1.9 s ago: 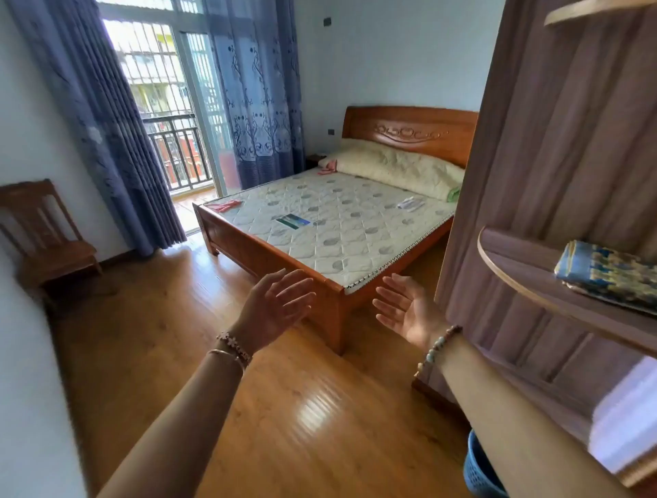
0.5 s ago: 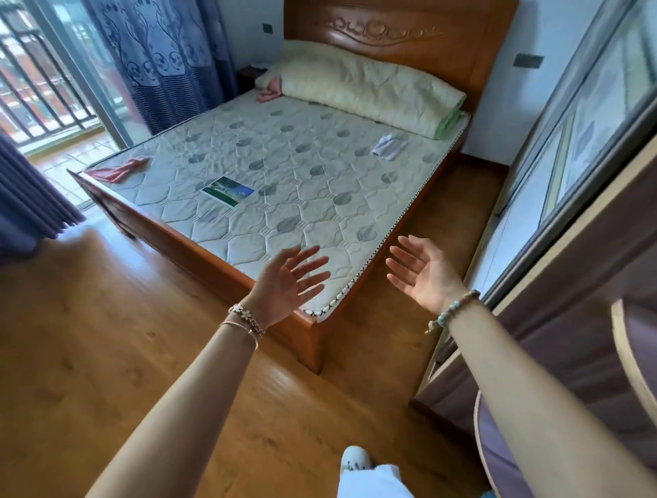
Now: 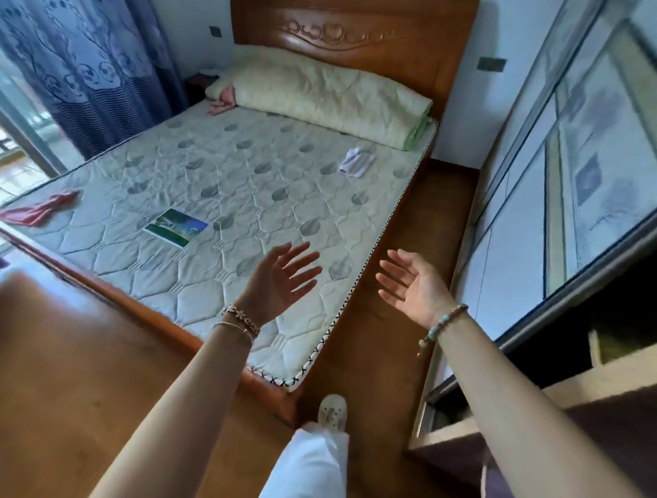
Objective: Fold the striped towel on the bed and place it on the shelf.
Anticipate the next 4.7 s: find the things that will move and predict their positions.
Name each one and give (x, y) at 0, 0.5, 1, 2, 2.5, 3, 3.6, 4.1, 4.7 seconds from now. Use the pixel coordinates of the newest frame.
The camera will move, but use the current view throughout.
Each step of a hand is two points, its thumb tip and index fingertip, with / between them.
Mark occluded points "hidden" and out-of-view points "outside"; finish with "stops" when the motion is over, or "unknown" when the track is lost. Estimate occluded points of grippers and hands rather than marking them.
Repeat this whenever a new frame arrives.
left hand: (296, 245)/(313, 242) (340, 161)/(353, 163) (399, 116)/(408, 118) (440, 72)/(446, 76) (423, 70)/(427, 74) (388, 72)/(391, 73) (363, 84)/(361, 84) (346, 129)/(345, 133) (349, 160)/(347, 157)
right hand: (396, 249)/(388, 250) (416, 179)/(409, 179) (461, 130)/(454, 133) (482, 77)/(476, 81) (465, 64)/(460, 68) (414, 64)/(411, 66) (367, 74)/(365, 77) (352, 123)/(351, 126) (350, 153)/(347, 156)

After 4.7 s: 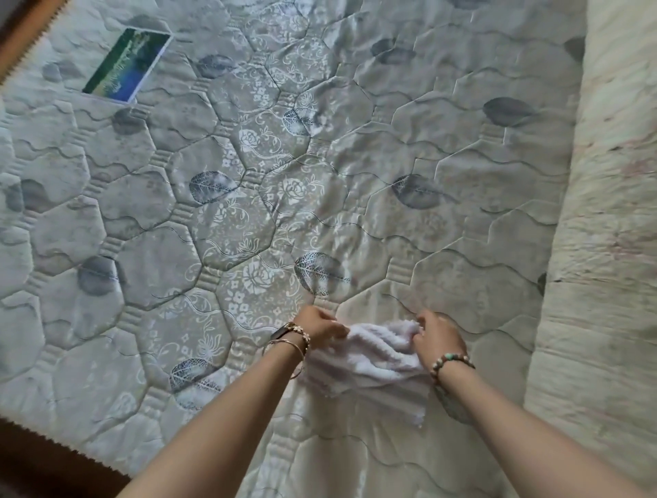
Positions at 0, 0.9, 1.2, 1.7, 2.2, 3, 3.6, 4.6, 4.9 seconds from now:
pink and white striped towel: (372, 367) (346, 261) (359, 298) (378, 333) (380, 341) (380, 329) (379, 329) (384, 332) (388, 332)
left hand: (348, 335)/(346, 328) (306, 318)/(316, 297) (305, 389)/(306, 367) (320, 371)/(315, 368) (329, 320)/(319, 333) (330, 294)/(324, 299) (330, 297)/(324, 302) (336, 292)/(318, 297) (372, 320)/(365, 292)
right hand: (423, 332)/(419, 321) (396, 299)/(389, 294) (392, 358)/(382, 354) (419, 383)/(416, 385) (438, 349)/(445, 362) (438, 310)/(440, 323) (435, 309)/(440, 328) (445, 317)/(447, 328) (420, 329)/(433, 314)

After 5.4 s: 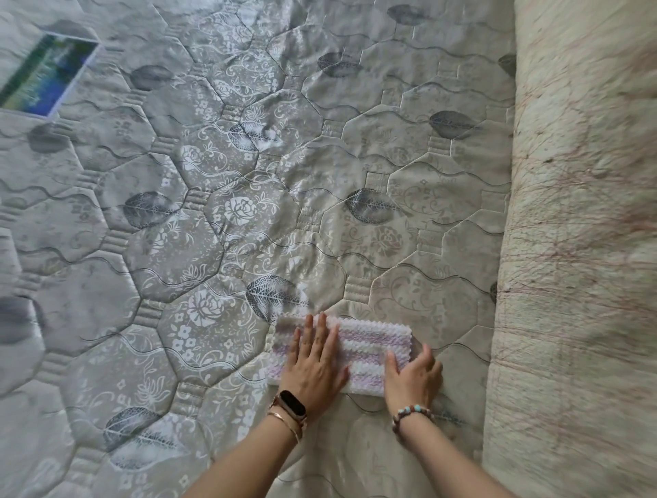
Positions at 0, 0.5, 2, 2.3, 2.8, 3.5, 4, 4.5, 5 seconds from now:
pink and white striped towel: (347, 355) (314, 335) (306, 352) (305, 348) (317, 356) hidden hidden hidden hidden
left hand: (345, 361)/(334, 324) (329, 356)/(341, 349) (296, 349)/(297, 318) (301, 349)/(286, 320) (305, 346)/(309, 349) unknown
right hand: (387, 352)/(422, 347) (325, 343)/(338, 340) (311, 349)/(321, 314) (312, 349)/(322, 316) (315, 352)/(317, 351) unknown

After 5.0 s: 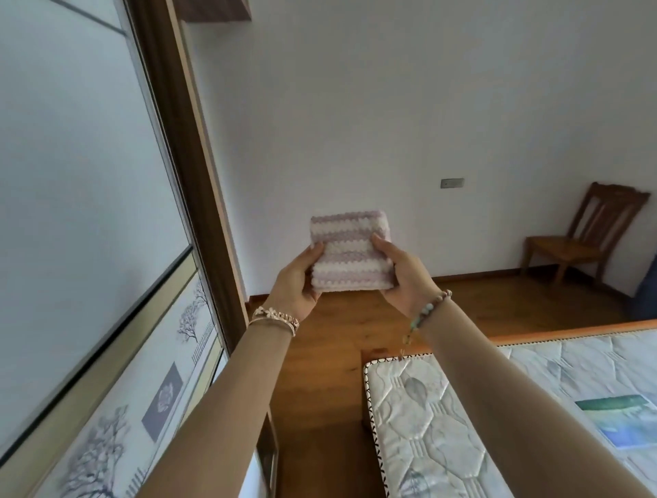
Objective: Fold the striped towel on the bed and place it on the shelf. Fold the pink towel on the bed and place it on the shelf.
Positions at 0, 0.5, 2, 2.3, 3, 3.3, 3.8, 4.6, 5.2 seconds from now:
pink and white striped towel: (351, 252) (319, 240) (240, 201) (203, 202) (183, 235) (177, 241) (182, 259) (186, 251) (186, 251)
left hand: (324, 246)/(329, 250) (303, 234)/(307, 234) (234, 203)/(232, 203) (196, 202)/(193, 203) (189, 234)/(181, 251) (185, 249)/(187, 246) (193, 262)/(190, 265) (195, 210)/(187, 219) (290, 165)/(281, 165)
right hand: (367, 240)/(362, 244) (328, 230)/(326, 235) (245, 192)/(240, 199) (204, 196)/(197, 202) (167, 238)/(169, 249) (159, 245)/(160, 257) (160, 267)/(157, 270) (156, 212)/(154, 214) (234, 171)/(246, 172)

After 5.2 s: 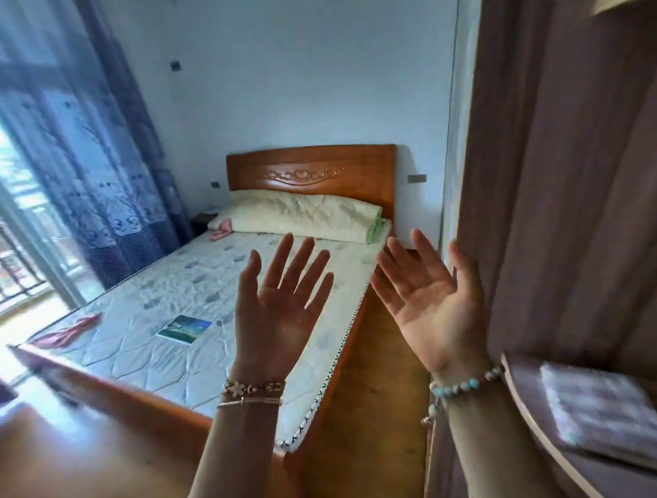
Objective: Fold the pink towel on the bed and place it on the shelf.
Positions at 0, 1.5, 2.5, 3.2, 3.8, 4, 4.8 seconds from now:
left hand: (265, 254)/(301, 238) outside outside outside (9, 245)/(19, 245) (34, 271)/(39, 271) (55, 326)/(62, 325)
right hand: (446, 244)/(407, 236) outside outside outside (17, 249)/(23, 248) (37, 274)/(40, 273) (50, 330)/(60, 327)

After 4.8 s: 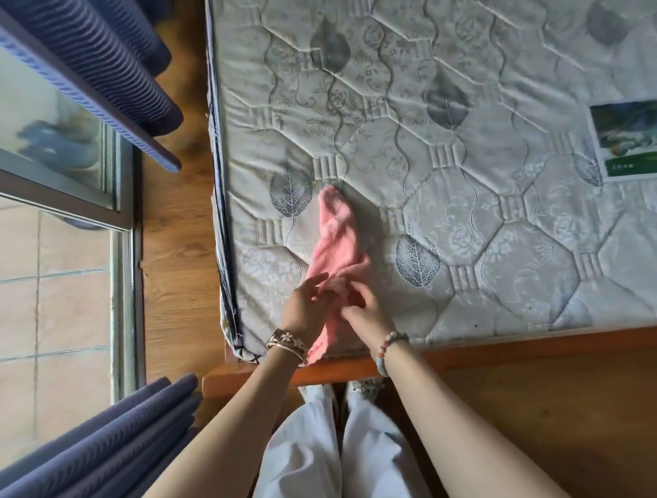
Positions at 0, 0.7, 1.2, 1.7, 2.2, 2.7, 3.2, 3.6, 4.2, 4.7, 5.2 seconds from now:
pink towel: (337, 267) (327, 264) (323, 263) (304, 226) (301, 67) (326, 258) (323, 225) (326, 219) (324, 216) (322, 223) (323, 222)
left hand: (330, 292)/(330, 276) (294, 271)/(295, 257) (270, 271)/(269, 278) (225, 199)/(238, 201) (193, 132)/(203, 138) (247, 312)/(241, 302) (254, 223)/(259, 226) (255, 189)/(253, 198) (263, 224)/(243, 213) (254, 253)/(242, 232) (259, 212)/(239, 213)
right hand: (340, 308)/(338, 284) (376, 259)/(377, 257) (331, 295)/(330, 308) (373, 197)/(359, 207) (426, 122)/(421, 121) (404, 314)/(400, 308) (394, 231)/(398, 223) (395, 196)/(396, 203) (387, 221)/(388, 222) (392, 236)/(390, 238) (383, 204)/(387, 209)

